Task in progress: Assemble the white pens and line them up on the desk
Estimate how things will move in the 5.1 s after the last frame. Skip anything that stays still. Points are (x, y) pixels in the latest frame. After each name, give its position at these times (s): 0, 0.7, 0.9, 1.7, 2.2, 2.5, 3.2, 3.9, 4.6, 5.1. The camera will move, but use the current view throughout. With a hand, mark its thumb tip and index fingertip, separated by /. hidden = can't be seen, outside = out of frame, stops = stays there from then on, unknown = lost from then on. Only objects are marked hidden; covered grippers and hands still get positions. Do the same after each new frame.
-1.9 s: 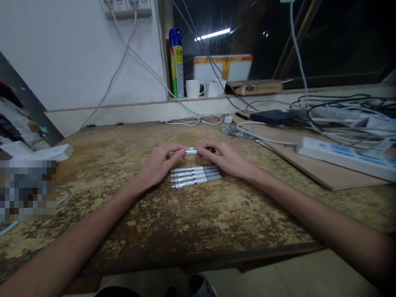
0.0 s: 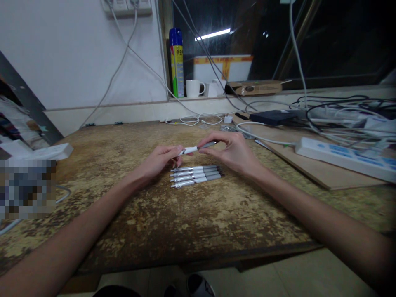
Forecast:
white pen barrel: (184, 152) (181, 151) (180, 150) (175, 147) (176, 147) (178, 148) (169, 145) (171, 146) stops
gray pen grip section: (207, 145) (208, 142) (208, 138) (217, 134) (216, 139) (214, 143) (218, 136) (218, 135) (221, 140) (222, 142)
thin black ink refill: hidden hidden (193, 143) (192, 142) (193, 142) (194, 144) (198, 135) (197, 138) (201, 137) (202, 137)
left hand: (185, 148)/(191, 161) (181, 145)/(190, 157) (182, 146)/(188, 153) (181, 147)/(183, 144) (181, 148)/(184, 144) (184, 150)/(186, 147) (176, 146)/(176, 143) (178, 147)/(179, 145) stops
right hand: (200, 151)/(199, 150) (200, 148)/(199, 148) (202, 146)/(199, 142) (212, 135)/(209, 133) (209, 137)/(208, 143) (204, 140)/(204, 148) (211, 135)/(211, 136) (211, 137)/(209, 135) (216, 130)/(214, 140) (216, 130)/(217, 142)

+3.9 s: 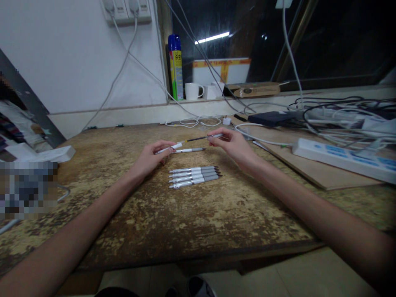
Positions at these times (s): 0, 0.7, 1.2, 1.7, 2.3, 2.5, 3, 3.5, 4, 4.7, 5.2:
gray pen grip section: (215, 137) (219, 142) (219, 144) (219, 144) (218, 142) (218, 140) (219, 139) (220, 138) (219, 139) (214, 142) (211, 144)
thin black ink refill: (195, 139) (199, 139) (200, 139) (199, 139) (198, 137) (198, 135) (197, 139) (196, 140) (195, 142) (192, 147) (190, 148)
right hand: (208, 139)/(207, 137) (214, 132)/(212, 141) (214, 132)/(215, 143) (214, 132)/(215, 144) (214, 133)/(213, 142) (213, 135)/(213, 140) (211, 140)/(213, 142) (211, 141)/(212, 143) (210, 143)/(212, 144) (207, 147)/(208, 146) (205, 149)/(203, 149)

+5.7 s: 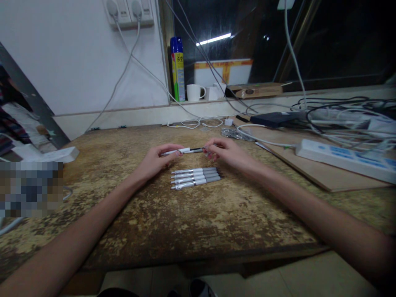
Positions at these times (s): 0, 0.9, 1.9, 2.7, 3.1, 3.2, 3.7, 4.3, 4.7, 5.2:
gray pen grip section: (212, 149) (211, 152) (214, 139) (206, 146) stops
right hand: (205, 148)/(204, 153) (205, 146)/(207, 156) (211, 140)/(210, 138) (199, 151)/(200, 148) (199, 149)/(200, 147) (200, 149)/(199, 147) (203, 148)/(200, 146) (202, 147)/(198, 149) (203, 148)/(198, 147) (201, 152)/(198, 147)

